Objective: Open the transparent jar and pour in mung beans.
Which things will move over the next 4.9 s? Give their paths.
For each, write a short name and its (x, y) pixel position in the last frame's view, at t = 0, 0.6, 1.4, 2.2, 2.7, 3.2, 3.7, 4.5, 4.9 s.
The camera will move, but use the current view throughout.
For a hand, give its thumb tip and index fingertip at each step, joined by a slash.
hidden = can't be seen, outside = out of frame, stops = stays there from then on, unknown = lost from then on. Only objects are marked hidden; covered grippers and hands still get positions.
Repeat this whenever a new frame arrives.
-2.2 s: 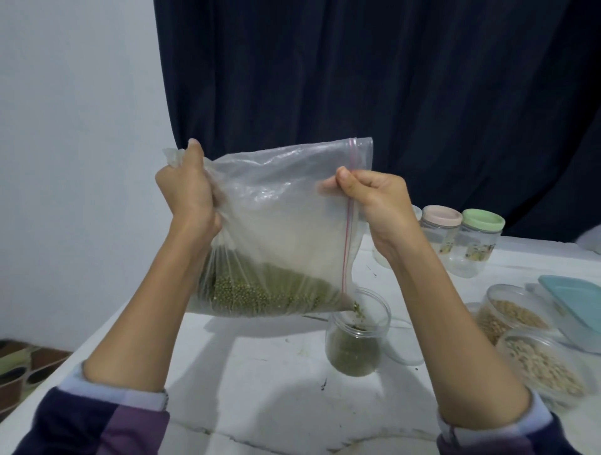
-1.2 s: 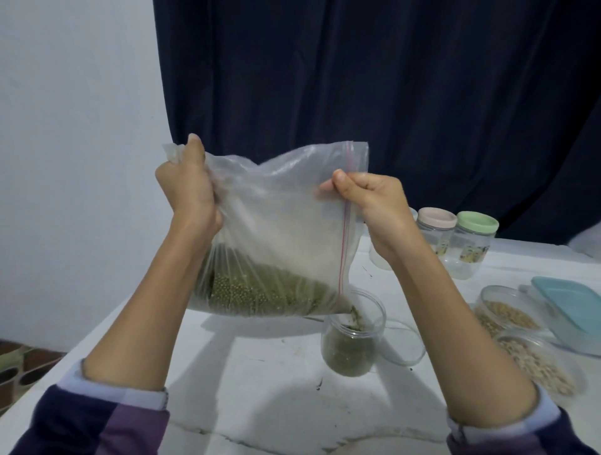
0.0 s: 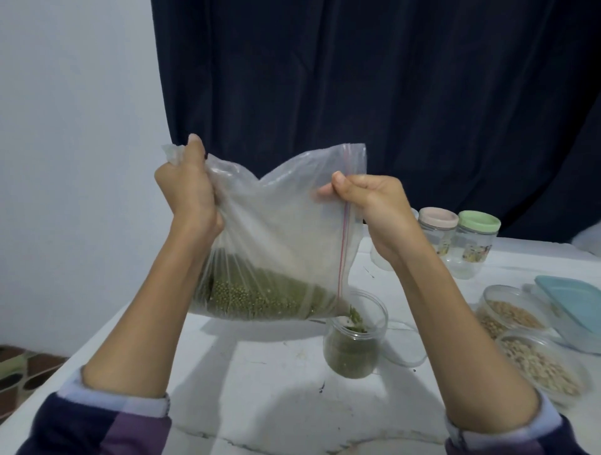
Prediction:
left hand: (193, 135)/(189, 162) (190, 136)/(184, 163) (193, 129)/(186, 158) (198, 130)/(187, 164) (202, 131)/(191, 163) (190, 130)/(179, 166) (205, 133)/(188, 168) (191, 125)/(179, 161) (184, 120)/(167, 161)
right hand: (335, 174)/(323, 188) (334, 166)/(323, 183) (339, 167)/(326, 183) (341, 168)/(330, 183) (346, 171)/(333, 186) (332, 169)/(322, 184) (348, 167)/(337, 184) (345, 173)/(334, 189) (337, 167)/(325, 184)

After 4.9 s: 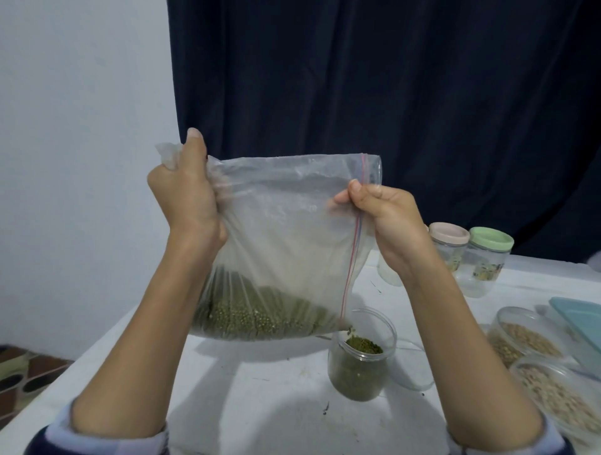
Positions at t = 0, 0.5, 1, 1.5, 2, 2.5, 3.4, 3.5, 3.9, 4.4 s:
clear zip bag of mung beans: (280, 248) (286, 244) (296, 248) (292, 249) (291, 253) (293, 249) (291, 251) (292, 251) (294, 252) (298, 249)
left hand: (196, 133)/(178, 174) (202, 131)/(189, 174) (216, 134)/(202, 176) (211, 131)/(199, 171) (215, 137)/(200, 177) (215, 137)/(200, 179) (204, 126)/(188, 171) (207, 125)/(192, 173) (218, 133)/(205, 180) (225, 130)/(209, 177)
right hand: (349, 183)/(337, 199) (351, 177)/(340, 193) (362, 185)/(350, 199) (358, 186)/(345, 201) (355, 187)/(345, 203) (358, 183)/(348, 199) (364, 185)/(349, 200) (365, 186)/(350, 201) (359, 185)/(350, 200) (364, 188)/(353, 201)

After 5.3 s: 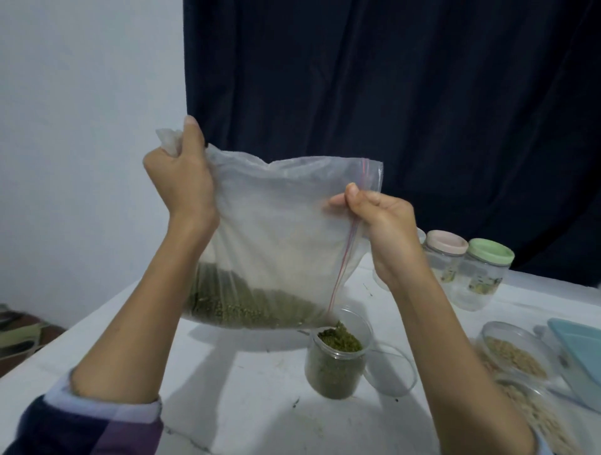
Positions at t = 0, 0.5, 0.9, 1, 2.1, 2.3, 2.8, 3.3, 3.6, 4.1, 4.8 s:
clear zip bag of mung beans: (274, 243) (276, 236) (278, 232) (278, 232) (277, 233) (276, 233) (281, 235) (290, 236) (292, 239) (279, 237) (295, 238)
left hand: (191, 116)/(181, 159) (200, 113)/(188, 153) (203, 111)/(191, 153) (203, 109)/(192, 153) (197, 99)/(183, 147) (198, 100)/(184, 149) (209, 104)/(192, 156) (218, 107)/(202, 156) (221, 105)/(205, 151) (208, 95)/(191, 152) (229, 107)/(222, 169)
right hand: (348, 187)/(334, 199) (351, 187)/(337, 196) (355, 178)/(340, 190) (354, 176)/(340, 190) (352, 179)/(338, 192) (350, 179)/(334, 192) (350, 183)/(337, 194) (364, 186)/(351, 196) (366, 191)/(351, 202) (347, 182)/(335, 195) (362, 186)/(349, 197)

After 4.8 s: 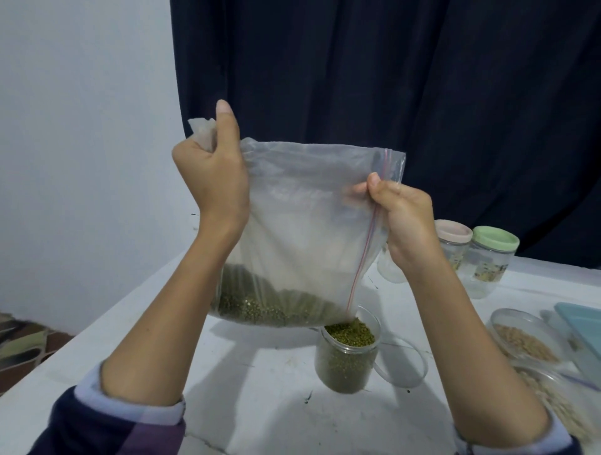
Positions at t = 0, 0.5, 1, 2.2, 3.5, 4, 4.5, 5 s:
clear zip bag of mung beans: (301, 235) (305, 232) (290, 232) (313, 238) (300, 232) (295, 232) (303, 234) (306, 231)
left hand: (229, 102)/(226, 167) (230, 92)/(230, 156) (211, 81)/(202, 144) (249, 109)/(240, 162) (234, 94)/(220, 147) (225, 91)/(212, 146) (239, 105)/(241, 164) (243, 106)/(239, 160)
right hand: (367, 178)/(354, 190) (379, 181)/(361, 193) (360, 176)/(343, 189) (384, 182)/(371, 195) (372, 181)/(356, 192) (369, 181)/(354, 192) (373, 180)/(358, 190) (376, 181)/(360, 190)

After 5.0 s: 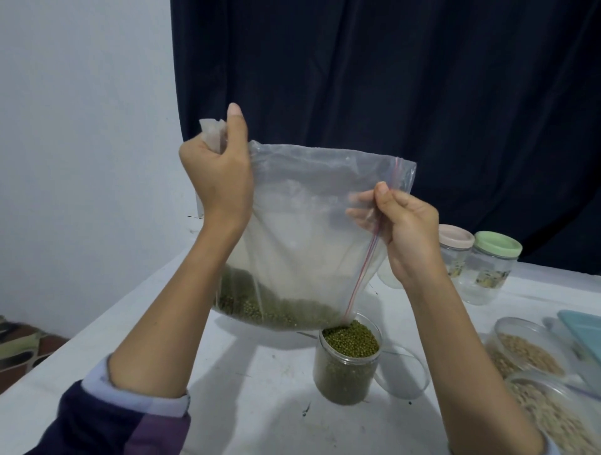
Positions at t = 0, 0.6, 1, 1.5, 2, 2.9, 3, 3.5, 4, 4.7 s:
clear zip bag of mung beans: (305, 238) (309, 239) (297, 238) (297, 237) (299, 238) (308, 235) (308, 236) (309, 237) (319, 235) (308, 227)
left hand: (240, 106)/(235, 164) (241, 93)/(238, 155) (229, 88)/(227, 154) (230, 91)/(221, 152) (234, 93)/(230, 156) (242, 85)/(236, 150) (242, 83)/(228, 140) (243, 78)/(239, 147) (258, 85)/(249, 150) (244, 78)/(233, 134)
right hand: (378, 186)/(362, 195) (387, 188)/(370, 200) (376, 186)/(360, 196) (375, 184)/(358, 194) (377, 185)/(361, 195) (388, 185)/(371, 195) (389, 184)/(372, 194) (391, 185)/(372, 198) (398, 177)/(381, 188) (383, 176)/(367, 185)

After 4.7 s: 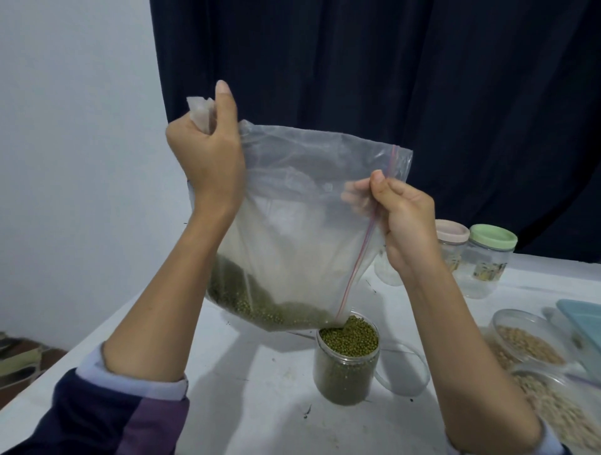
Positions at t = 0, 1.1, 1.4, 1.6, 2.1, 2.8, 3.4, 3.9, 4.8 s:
clear zip bag of mung beans: (297, 228) (296, 237) (301, 236) (299, 231) (290, 227) (294, 228) (300, 231) (301, 234) (311, 224)
left hand: (224, 82)/(215, 138) (221, 71)/(213, 137) (224, 75)/(214, 135) (225, 71)/(215, 130) (218, 70)/(225, 135) (221, 71)/(213, 128) (226, 66)/(223, 128) (232, 66)/(219, 127) (247, 67)/(239, 126)
right hand: (371, 174)/(354, 184) (378, 179)/(360, 191) (381, 176)/(362, 187) (378, 173)/(359, 185) (365, 172)/(349, 182) (368, 172)/(351, 182) (378, 177)/(360, 188) (379, 177)/(363, 189) (387, 170)/(372, 181)

